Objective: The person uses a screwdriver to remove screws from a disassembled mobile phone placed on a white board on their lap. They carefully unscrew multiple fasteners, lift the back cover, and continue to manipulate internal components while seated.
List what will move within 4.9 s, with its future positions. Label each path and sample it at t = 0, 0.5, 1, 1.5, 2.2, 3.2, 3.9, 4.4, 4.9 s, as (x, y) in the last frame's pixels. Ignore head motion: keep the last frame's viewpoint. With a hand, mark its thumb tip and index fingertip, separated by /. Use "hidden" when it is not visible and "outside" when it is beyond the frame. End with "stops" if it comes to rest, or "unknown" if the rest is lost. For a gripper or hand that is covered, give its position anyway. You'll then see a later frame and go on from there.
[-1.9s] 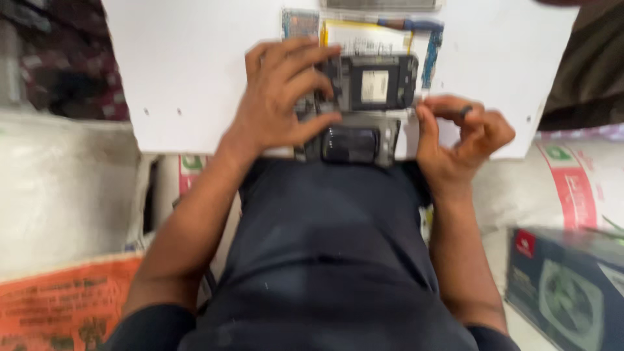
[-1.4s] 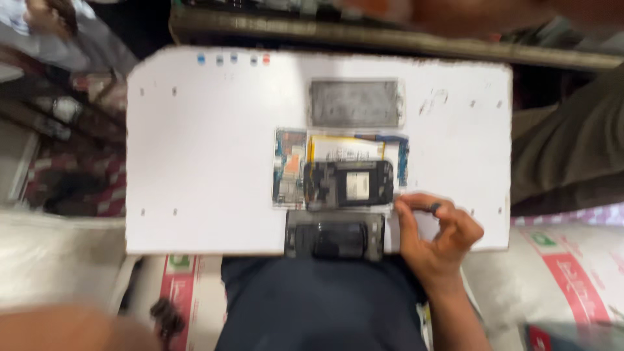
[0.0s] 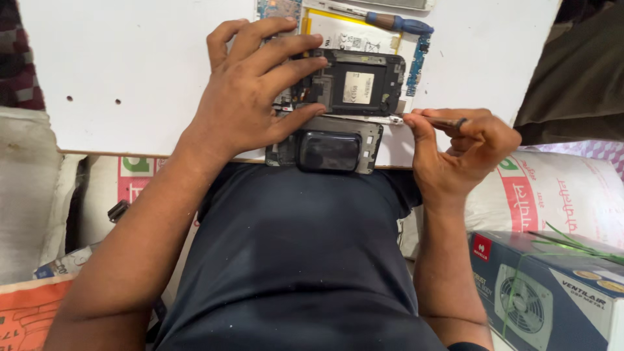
thin copper-coloured screwdriver: (435, 122) (427, 124) (435, 133) (439, 155) (436, 119) (441, 114) (436, 120) (434, 114) (429, 110)
black phone midframe with white label: (346, 84) (347, 79) (351, 84) (353, 110) (350, 74) stops
left hand: (317, 112)/(315, 70) (318, 114)/(315, 66) (318, 120)/(316, 67) (325, 147)/(320, 93) (325, 113)/(320, 60) (324, 118)/(323, 56) (324, 116)/(322, 60) (325, 115)/(321, 53) (324, 117)/(322, 53)
right hand: (410, 116)/(471, 123) (407, 118)/(456, 128) (411, 128)/(465, 141) (410, 145)/(475, 160) (410, 112)/(470, 127) (423, 112)/(476, 120) (413, 117)/(463, 125) (415, 110)/(466, 111) (405, 126)/(456, 115)

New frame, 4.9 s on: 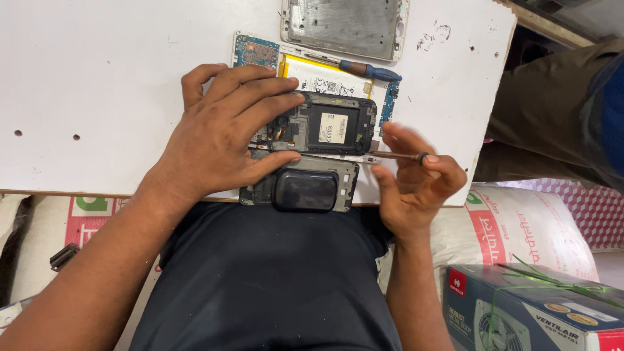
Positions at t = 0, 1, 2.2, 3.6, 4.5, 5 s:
thin copper-coloured screwdriver: (398, 156) (394, 157) (410, 155) (404, 159) stops
right hand: (376, 169)/(424, 164) (372, 170)/(417, 161) (388, 152)/(442, 152) (388, 159)/(436, 166) (384, 162)/(447, 168) (377, 164)/(443, 171)

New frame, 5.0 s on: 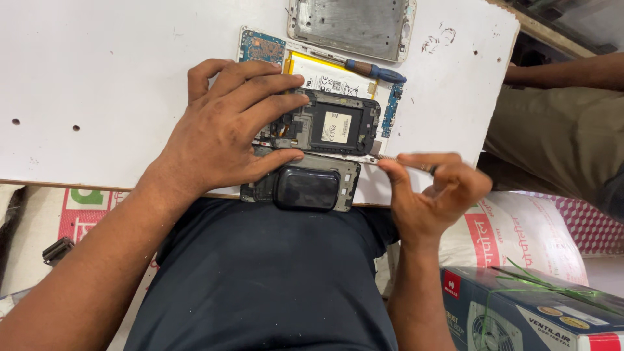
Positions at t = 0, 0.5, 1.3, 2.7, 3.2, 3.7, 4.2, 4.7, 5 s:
thin copper-coloured screwdriver: (408, 164) (408, 164) (405, 164) (374, 147) (348, 141) (372, 138) (356, 138) (325, 136) (349, 131)
black phone midframe with white label: (326, 122) (325, 122) (326, 122) (360, 79) (355, 94) (351, 96) (343, 94) (348, 96) (350, 91)
left hand: (300, 156)/(300, 101) (301, 157)/(300, 102) (302, 157)/(302, 102) (313, 104)/(322, 61) (303, 104)/(314, 59) (304, 105)/(313, 60) (303, 104)/(311, 58) (301, 103)/(315, 50) (303, 102)/(314, 39)
right hand: (380, 164)/(447, 172) (388, 158)/(446, 169) (381, 157)/(436, 173) (364, 127)/(373, 114) (346, 135)/(345, 107) (369, 126)/(368, 99) (351, 130)/(346, 99) (324, 140)/(314, 116) (345, 127)/(339, 102)

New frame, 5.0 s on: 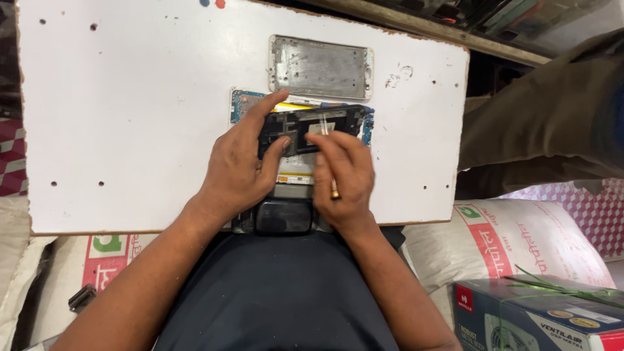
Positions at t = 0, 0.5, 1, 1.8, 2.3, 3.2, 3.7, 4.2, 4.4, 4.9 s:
thin copper-coloured screwdriver: (329, 158) (343, 164) (349, 159) (322, 140) (316, 137) (322, 140) (339, 167) (348, 128) (327, 140) (353, 128)
black phone midframe with white label: (311, 129) (304, 148) stops
white-edged grey phone frame: (321, 68) (320, 69) (334, 73) (330, 116) (325, 107) stops
left hand: (284, 139)/(283, 90) (289, 91)/(272, 20) (283, 91)/(267, 73) (288, 122)/(290, 89) (282, 121)/(283, 86) (285, 121)/(286, 87) (282, 119)/(286, 82) (282, 116)/(284, 75) stops
right hand: (325, 155)/(315, 135) (338, 155)/(329, 138) (346, 155)/(358, 128) (316, 133)/(319, 120) (313, 137)/(304, 123) (320, 141)/(310, 128) (332, 146)/(321, 143) (343, 121)/(334, 109) (327, 132)/(317, 116) (342, 116)/(335, 98)

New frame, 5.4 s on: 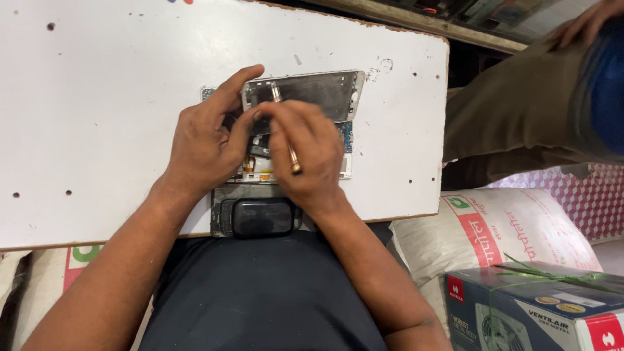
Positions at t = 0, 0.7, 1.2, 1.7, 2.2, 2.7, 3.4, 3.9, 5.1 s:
thin copper-coloured screwdriver: (286, 130) (297, 122) (279, 134) (282, 136) (279, 160) (330, 143) (308, 150) (356, 131) (326, 190)
white-edged grey phone frame: (304, 98) (302, 95) (305, 99) (307, 107) (299, 97) (294, 89) (292, 90) (288, 88) (225, 185)
left hand: (260, 108)/(261, 62) (258, 108)/(257, 62) (250, 103)/(256, 58) (245, 103)/(260, 68) (242, 97)/(252, 64) (239, 97)/(247, 61) (236, 95)/(244, 60) (235, 96)/(243, 64) (134, 173)/(255, 91)
right hand: (289, 123)/(279, 106) (297, 112)/(284, 96) (274, 129)/(263, 114) (274, 129)/(273, 117) (266, 148)/(267, 144) (313, 126)/(314, 127) (298, 134)/(298, 130) (339, 107)/(339, 110) (313, 193)/(313, 167)

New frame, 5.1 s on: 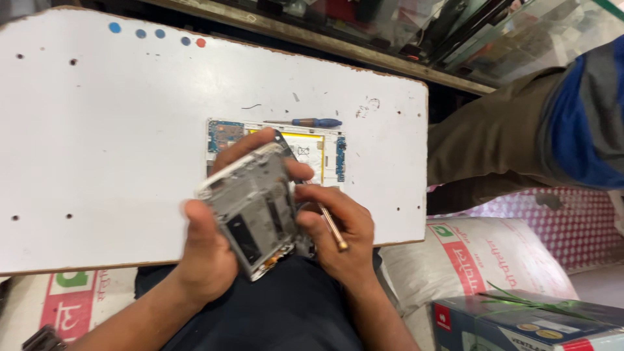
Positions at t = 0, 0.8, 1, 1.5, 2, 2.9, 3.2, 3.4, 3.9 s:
thin copper-coloured screwdriver: (327, 218) (306, 310) (341, 293) (299, 320) (309, 312) (285, 316) (278, 317) (332, 294) (295, 314)
white-edged grey phone frame: (252, 212) (284, 270) (281, 289) (278, 270) (278, 271) (271, 267) (271, 275) (260, 275) (261, 276)
left hand: (187, 201)/(274, 131) (235, 252)/(324, 225) (236, 262)/(327, 225) (217, 226)/(315, 185) (219, 208)/(318, 182) (207, 205)/(305, 179) (204, 229)/(310, 194) (182, 244)/(287, 193) (174, 259)/(283, 195)
right hand: (315, 221)/(314, 197) (295, 305)/(305, 292) (323, 280)/(333, 270) (300, 306)/(300, 289) (294, 303)/(283, 284) outside (267, 339)/(268, 317) (320, 278)/(315, 260) (276, 316)/(270, 303)

